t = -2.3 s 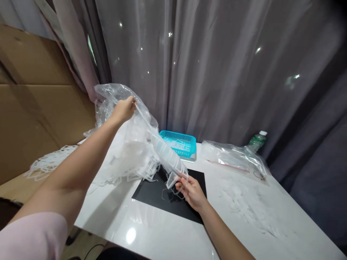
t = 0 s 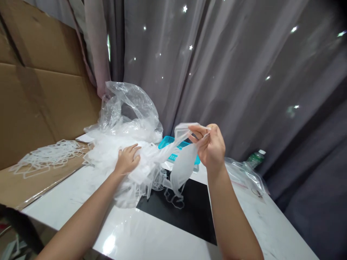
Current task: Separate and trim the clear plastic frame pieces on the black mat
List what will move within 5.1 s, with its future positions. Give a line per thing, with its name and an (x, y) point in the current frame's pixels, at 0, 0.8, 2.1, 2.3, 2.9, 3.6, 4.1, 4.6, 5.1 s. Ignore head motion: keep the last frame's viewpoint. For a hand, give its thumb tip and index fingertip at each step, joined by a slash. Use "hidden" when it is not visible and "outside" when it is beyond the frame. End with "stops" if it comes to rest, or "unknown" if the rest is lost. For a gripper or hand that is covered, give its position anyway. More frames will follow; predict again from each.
strip of clear plastic frames: (183, 155) (176, 163) (242, 185) (240, 184) (246, 194) (208, 196) (207, 183) (204, 193) (187, 165)
pile of translucent white plastic strips: (122, 159) (122, 159) (126, 162) (120, 154) (128, 157) (138, 165) stops
left hand: (138, 155)/(139, 148) (151, 175)/(154, 154) (153, 182)/(155, 178) (138, 163)/(140, 161) (123, 158)/(132, 163) (185, 194)/(183, 190) unknown
right hand: (215, 125)/(208, 132) (215, 137)/(208, 146) (320, 181)/(302, 189) (307, 177)/(293, 181) (317, 183)/(309, 185) (247, 158)/(248, 171) (260, 177)/(261, 187) (265, 195)/(281, 212) (216, 175)/(221, 182)

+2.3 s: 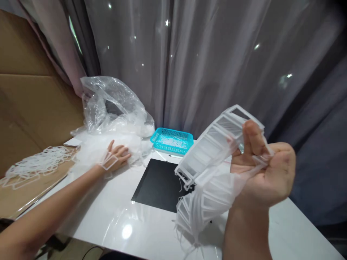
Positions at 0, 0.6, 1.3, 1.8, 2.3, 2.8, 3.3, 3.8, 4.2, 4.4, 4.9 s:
strip of clear plastic frames: (217, 166) (224, 175) (192, 181) (185, 170) (183, 180) (172, 154) (183, 174) (184, 176) (182, 177) (182, 178) (196, 119)
left hand: (128, 159)/(131, 157) (110, 157)/(120, 160) (170, 183)/(172, 179) unknown
right hand: (282, 149)/(266, 155) (293, 154)/(283, 157) (227, 138)/(228, 151) (236, 156)/(239, 165) (243, 173)/(259, 187) (202, 160)/(209, 165) (196, 177)/(190, 171) (194, 177)/(190, 172) (197, 171)/(196, 165) (197, 172)/(195, 172) (224, 111)/(221, 113)

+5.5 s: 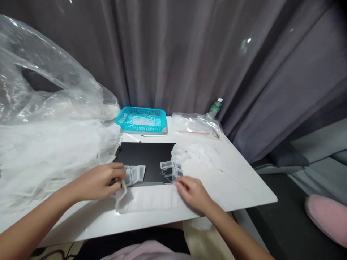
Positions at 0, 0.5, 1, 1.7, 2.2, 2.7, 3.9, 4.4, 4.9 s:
strip of clear plastic frames: (151, 194) (152, 194) (152, 191) (153, 176) (154, 173) (154, 168) (158, 170) (159, 169) (152, 159)
left hand: (132, 179)/(133, 182) (161, 163)/(177, 158) (163, 158)/(165, 140) (150, 155)/(151, 147) (149, 188)/(158, 179) (146, 168)/(148, 163) (151, 136)/(154, 133) (156, 147)/(159, 143) (118, 148)/(125, 146)
right hand: (178, 186)/(175, 187) (169, 177)/(171, 179) (182, 175)/(185, 181) (164, 163)/(167, 160) (170, 160)/(170, 155) (171, 151)/(170, 144) (178, 157)/(170, 155) (175, 153)/(172, 151) (174, 150)/(176, 148)

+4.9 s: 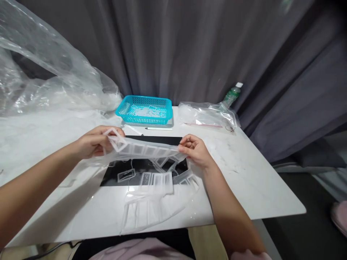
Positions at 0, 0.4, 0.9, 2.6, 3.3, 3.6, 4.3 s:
strip of clear plastic frames: (152, 157) (149, 160) (152, 158) (158, 171) (154, 172) (153, 173) (156, 167)
white pen-shaped craft knife: (134, 130) (134, 130) (134, 130) (134, 130) (142, 124) (147, 121) (196, 151)
left hand: (111, 144)/(120, 142) (105, 148)/(116, 144) (118, 142)/(124, 138) (177, 147)/(178, 148) unknown
right hand: (178, 148)/(181, 144) (181, 148)/(183, 142) (176, 142)/(178, 139) (179, 149)/(181, 154) unknown

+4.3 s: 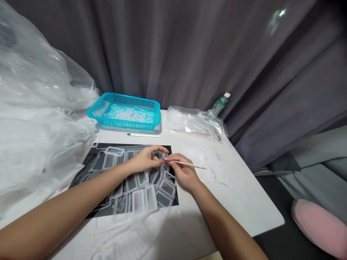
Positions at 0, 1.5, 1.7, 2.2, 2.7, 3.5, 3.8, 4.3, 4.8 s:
white pen-shaped craft knife: (187, 165) (180, 167) (176, 168) (181, 169) (173, 169) (190, 167) (180, 167) (192, 161) (189, 161)
left hand: (167, 163)/(168, 154) (166, 169)/(170, 154) (164, 171)/(171, 154) (163, 169)/(170, 153) (163, 170)/(170, 153) (161, 169)/(171, 151) stops
right hand: (172, 161)/(167, 160) (169, 165)/(165, 164) (167, 165)/(162, 166) (170, 165)/(165, 164) (166, 166)/(161, 166) (176, 162)/(171, 161) (169, 164)/(164, 164) (179, 162)/(175, 164) (181, 166)/(177, 170)

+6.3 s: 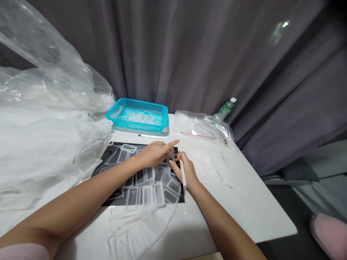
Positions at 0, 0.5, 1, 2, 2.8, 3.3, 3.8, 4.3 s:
strip of clear plastic frames: (147, 182) (146, 177) (144, 178) (144, 175) (145, 179) (142, 182) (143, 170) (138, 182)
white pen-shaped craft knife: (183, 172) (184, 169) (184, 171) (185, 168) (179, 210) (172, 208) (156, 202) (166, 192)
small single clear plastic frame: hidden (112, 193) (112, 193) (112, 193) (108, 189) (91, 198) (101, 142) (129, 172)
left hand: (169, 155)/(179, 141) (130, 149)/(131, 147) (97, 135)/(97, 125) (120, 144)/(121, 145) (116, 195)/(113, 196) (97, 187)/(102, 184) (106, 140)/(106, 134) (120, 164)/(132, 159)
right hand: (174, 160)/(177, 161) (177, 159)/(181, 161) (177, 160)/(181, 162) (178, 157)/(181, 159) (165, 192)/(167, 194) (170, 195)/(163, 195) (129, 187)/(142, 187) (148, 175)/(146, 171)

